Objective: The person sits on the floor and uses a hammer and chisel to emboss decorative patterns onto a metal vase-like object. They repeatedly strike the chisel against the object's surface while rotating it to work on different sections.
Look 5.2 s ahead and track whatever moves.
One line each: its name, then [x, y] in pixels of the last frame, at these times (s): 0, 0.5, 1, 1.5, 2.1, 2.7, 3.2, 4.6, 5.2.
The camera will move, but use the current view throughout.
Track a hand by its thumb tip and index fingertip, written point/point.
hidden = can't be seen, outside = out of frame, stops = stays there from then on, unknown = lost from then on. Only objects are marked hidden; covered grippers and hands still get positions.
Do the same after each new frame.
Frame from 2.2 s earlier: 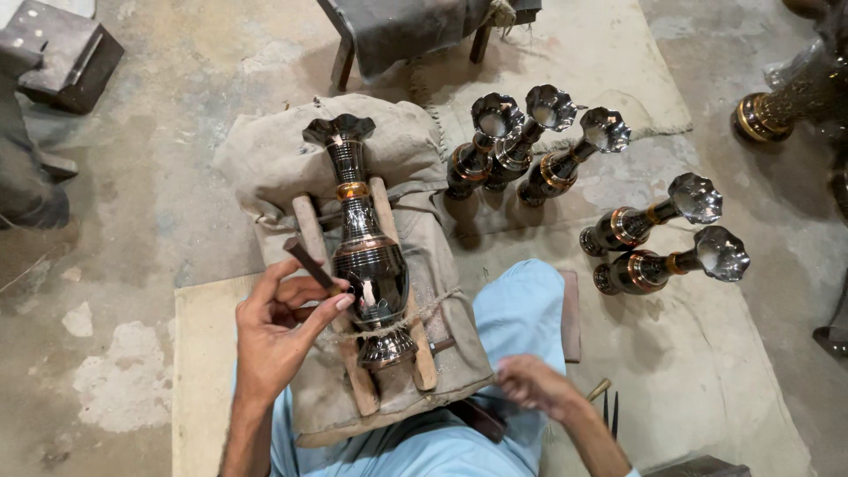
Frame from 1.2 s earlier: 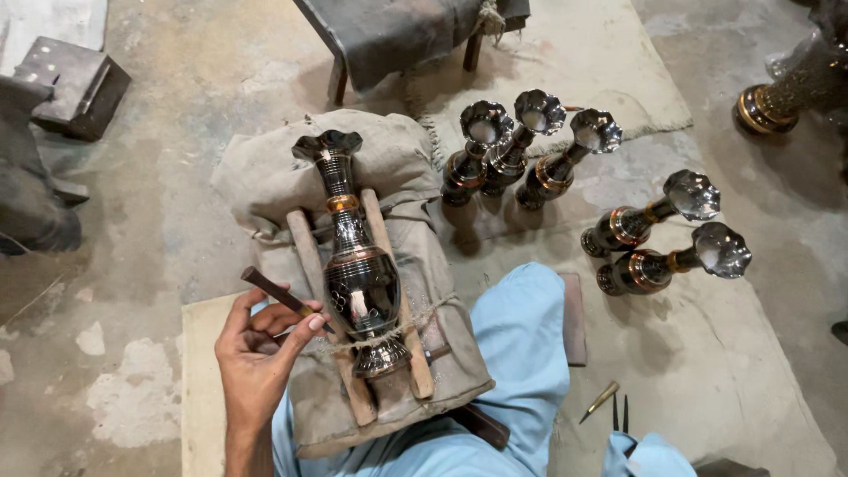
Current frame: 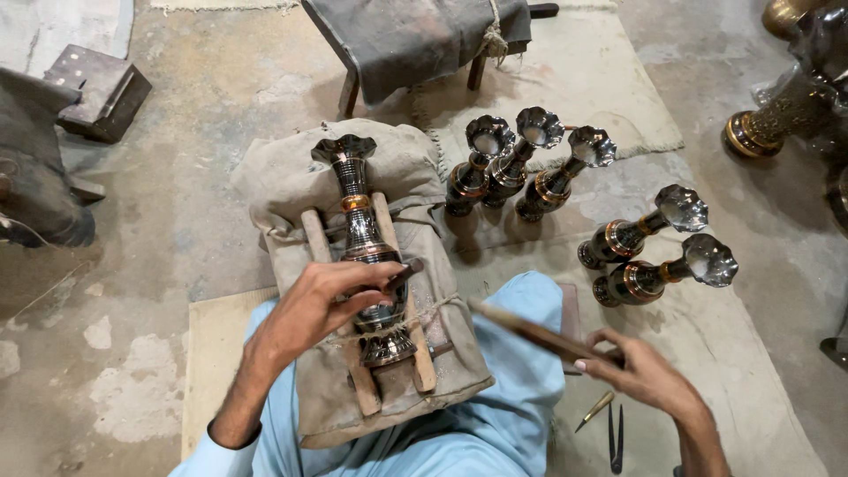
dark metal chisel: [398, 277] [407, 286] [414, 288] [371, 273] [339, 278] [344, 290] [391, 260] [368, 267] [356, 275]
flat wooden mallet stick: [546, 338] [540, 276] [507, 272] [479, 238] [419, 205] [466, 224] [464, 256] [449, 191] [397, 186]
left hand: [382, 299]/[399, 263] [390, 304]/[411, 271] [387, 307]/[411, 272] [369, 296]/[363, 256] [358, 297]/[331, 271] [361, 302]/[327, 279] [378, 288]/[387, 244] [375, 295]/[359, 256] [369, 294]/[343, 266]
right hand: [581, 364]/[588, 355] [543, 310]/[556, 263] [523, 287]/[524, 250] [508, 241]/[472, 197] [457, 209]/[401, 170] [445, 231]/[379, 197] [516, 274]/[484, 232] [504, 216]/[469, 163] [469, 219]/[401, 165]

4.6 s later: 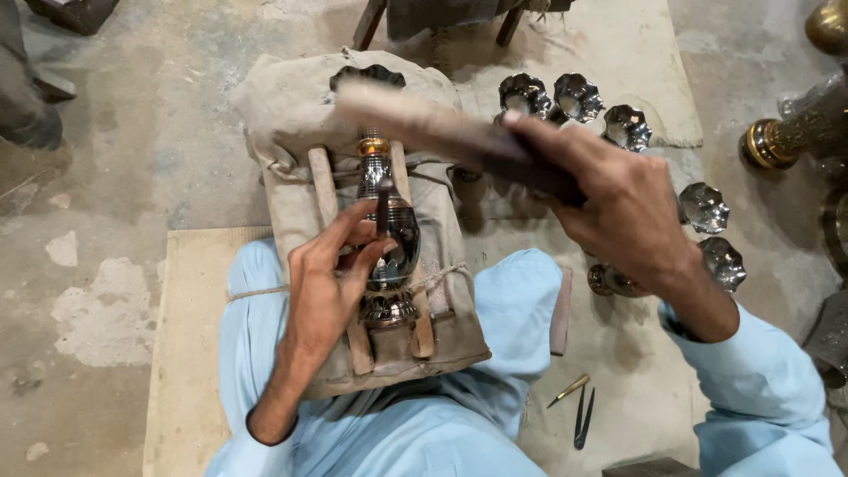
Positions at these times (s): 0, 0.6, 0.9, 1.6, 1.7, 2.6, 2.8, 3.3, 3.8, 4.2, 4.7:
dark metal chisel: [383, 215] [368, 220] [366, 225] [351, 219] [348, 218] [363, 213] [373, 211] [388, 216] [389, 205] [375, 164] [383, 156]
flat wooden mallet stick: [484, 146] [432, 129] [478, 160] [505, 167] [505, 169] [475, 144] [482, 151] [471, 170] [490, 194] [477, 202] [497, 90]
left hand: [385, 245]/[375, 200] [379, 243]/[356, 209] [382, 245]/[357, 209] [377, 238]/[341, 208] [375, 235]/[339, 207] [380, 235]/[349, 201] [385, 236]/[363, 195] [387, 246]/[381, 200] [384, 232]/[388, 188] [383, 198]/[370, 150] [387, 197]/[378, 146]
right hand: [540, 182]/[519, 116] [509, 178]/[448, 103] [506, 167]/[433, 103] [518, 179]/[466, 136] [518, 168]/[463, 134] [495, 152]/[451, 98] [509, 164]/[482, 119] [513, 182]/[500, 147] [535, 219]/[523, 183] [518, 234]/[488, 177] [539, 156]/[513, 86]

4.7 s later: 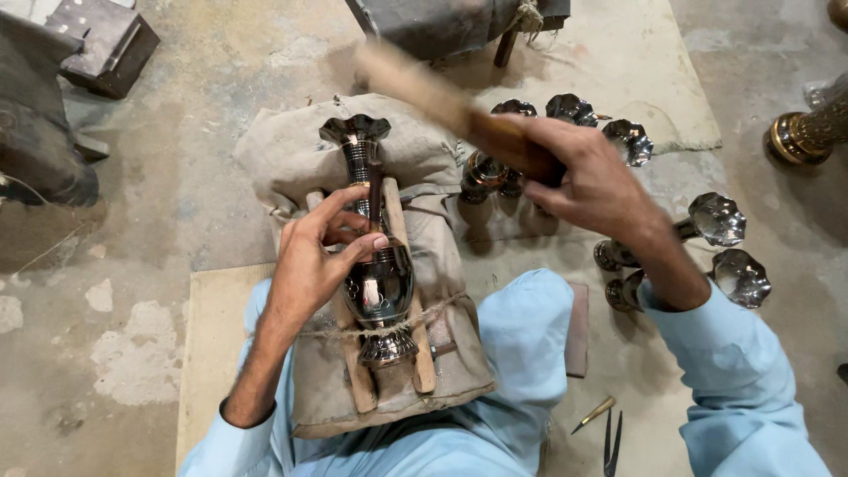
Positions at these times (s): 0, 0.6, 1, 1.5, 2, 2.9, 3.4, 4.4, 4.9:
dark metal chisel: [375, 200] [388, 208] [400, 209] [403, 212] [409, 219] [365, 206] [328, 220] [352, 210] [347, 211]
flat wooden mallet stick: [480, 126] [488, 133] [493, 187] [510, 220] [510, 205] [469, 127] [414, 110] [427, 70] [413, 95]
left hand: [381, 239]/[369, 190] [388, 241]/[385, 193] [389, 248]/[394, 201] [390, 248]/[399, 198] [393, 254]/[409, 205] [378, 243]/[356, 197] [359, 247]/[322, 215] [371, 246]/[346, 205] [373, 243]/[345, 209]
right hand: [529, 184]/[494, 122] [536, 204]/[510, 130] [538, 232]/[514, 163] [538, 269]/[532, 208] [560, 240]/[551, 180] [498, 148]/[439, 94] [430, 90]/[348, 76] [499, 116]/[450, 62] [496, 127]/[427, 81]

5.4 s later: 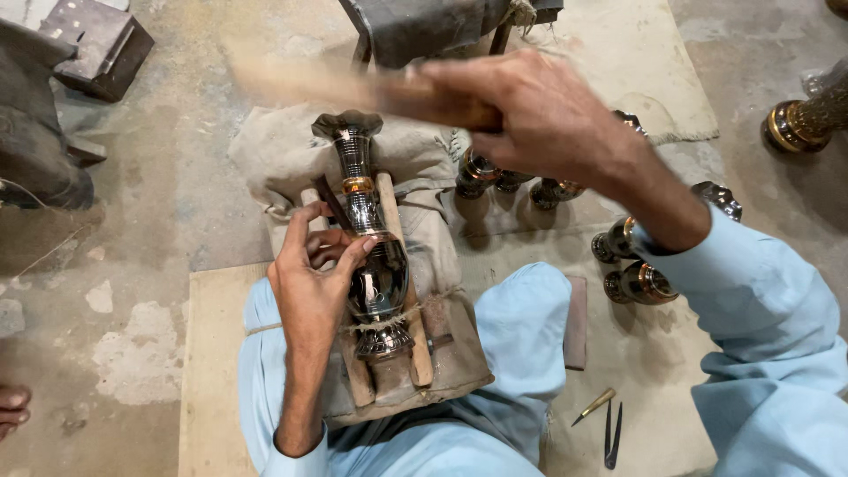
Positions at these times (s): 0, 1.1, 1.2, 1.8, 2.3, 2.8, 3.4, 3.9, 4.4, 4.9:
dark metal chisel: [337, 211] [348, 204] [349, 203] [391, 208] [422, 222] [396, 204] [385, 203] [368, 200] [333, 208] [343, 214]
flat wooden mallet stick: [417, 98] [469, 126] [456, 122] [476, 175] [512, 228] [500, 253] [514, 142] [467, 100] [460, 111] [481, 129]
left hand: [368, 237]/[329, 207] [372, 239]/[340, 203] [375, 238]/[342, 201] [394, 245]/[383, 196] [402, 258]/[418, 209] [394, 234]/[400, 184] [386, 242]/[378, 191] [380, 239]/[359, 189] [361, 240]/[328, 208] [367, 246]/[334, 209]
right hand: [487, 124]/[417, 87] [494, 132]/[432, 84] [497, 134]/[438, 80] [527, 206]/[497, 145] [531, 272]/[541, 219] [525, 292]/[522, 240] [538, 210]/[530, 146] [517, 160]/[474, 109] [480, 119]/[402, 94] [492, 119]/[425, 87]

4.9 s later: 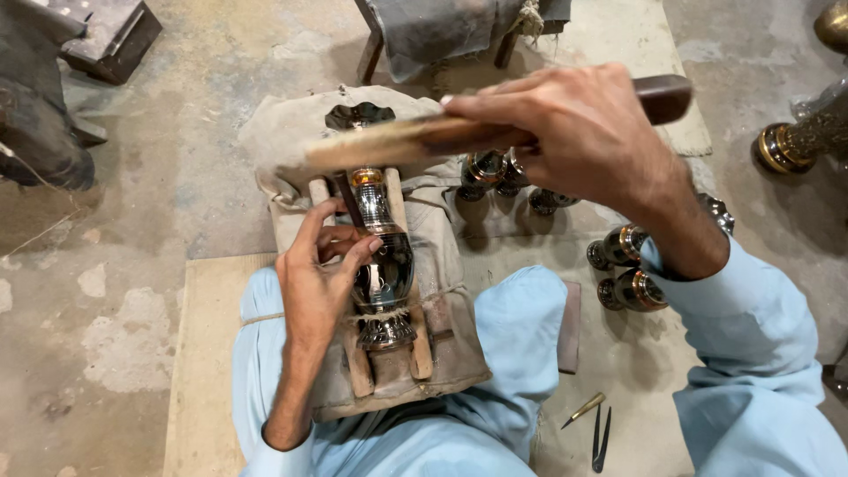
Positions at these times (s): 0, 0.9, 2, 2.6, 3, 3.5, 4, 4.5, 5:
dark metal chisel: [352, 205] [371, 199] [432, 226] [324, 253] [343, 265] [313, 234] [397, 228] [406, 252] [369, 236]
flat wooden mallet stick: [497, 129] [465, 110] [548, 222] [475, 248] [444, 240] [547, 273] [501, 250] [516, 230] [467, 163]
left hand: [374, 239]/[343, 200] [382, 239]/[362, 192] [406, 258]/[429, 211] [333, 286]/[321, 236] [346, 301]/[341, 253] [336, 267]/[303, 219] [391, 261]/[392, 215] [396, 278]/[408, 230] [383, 259]/[358, 221]
right hand: [508, 119]/[445, 83] [527, 160]/[491, 98] [544, 258]/[567, 215] [468, 294]/[455, 220] [439, 285]/[420, 208] [475, 316]/[486, 292] [529, 290]/[524, 239] [583, 255]/[561, 195] [536, 191]/[495, 124]

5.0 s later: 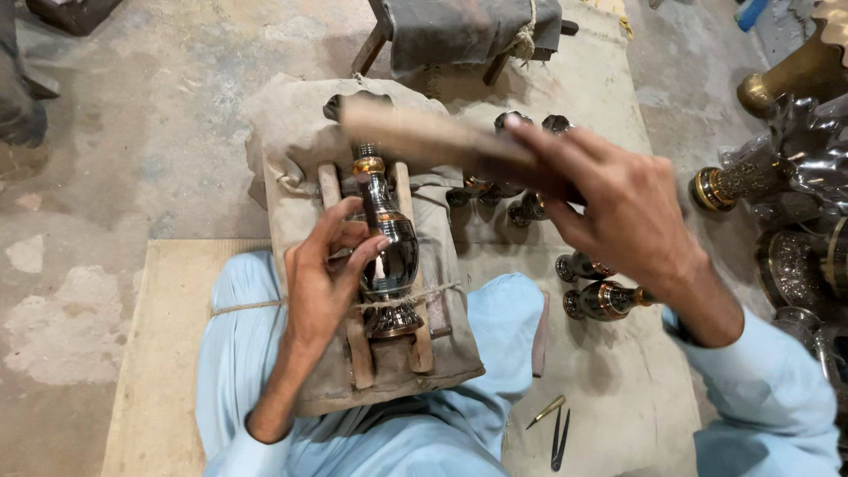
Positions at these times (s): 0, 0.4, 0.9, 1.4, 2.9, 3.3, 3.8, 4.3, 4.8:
dark metal chisel: [371, 216] [349, 214] [405, 220] [414, 206] [394, 196] [379, 190] [354, 190] [331, 204] [327, 210]
flat wooden mallet stick: [484, 154] [425, 123] [504, 196] [500, 257] [536, 112] [494, 144] [487, 108] [415, 104] [369, 98]
left hand: [382, 240]/[361, 199] [377, 238]/[344, 206] [401, 246]/[402, 201] [402, 238]/[415, 188] [390, 230]/[394, 184] [379, 224]/[369, 177] [372, 224]/[345, 182] [359, 229]/[325, 199] [360, 232]/[323, 208]
right hand: [542, 188]/[519, 120] [508, 167]/[457, 88] [552, 220]/[530, 156] [539, 299]/[522, 244] [547, 198]/[556, 124] [555, 162]/[507, 104] [507, 120]/[440, 66] [444, 97]/[365, 65] [443, 101]/[361, 65]

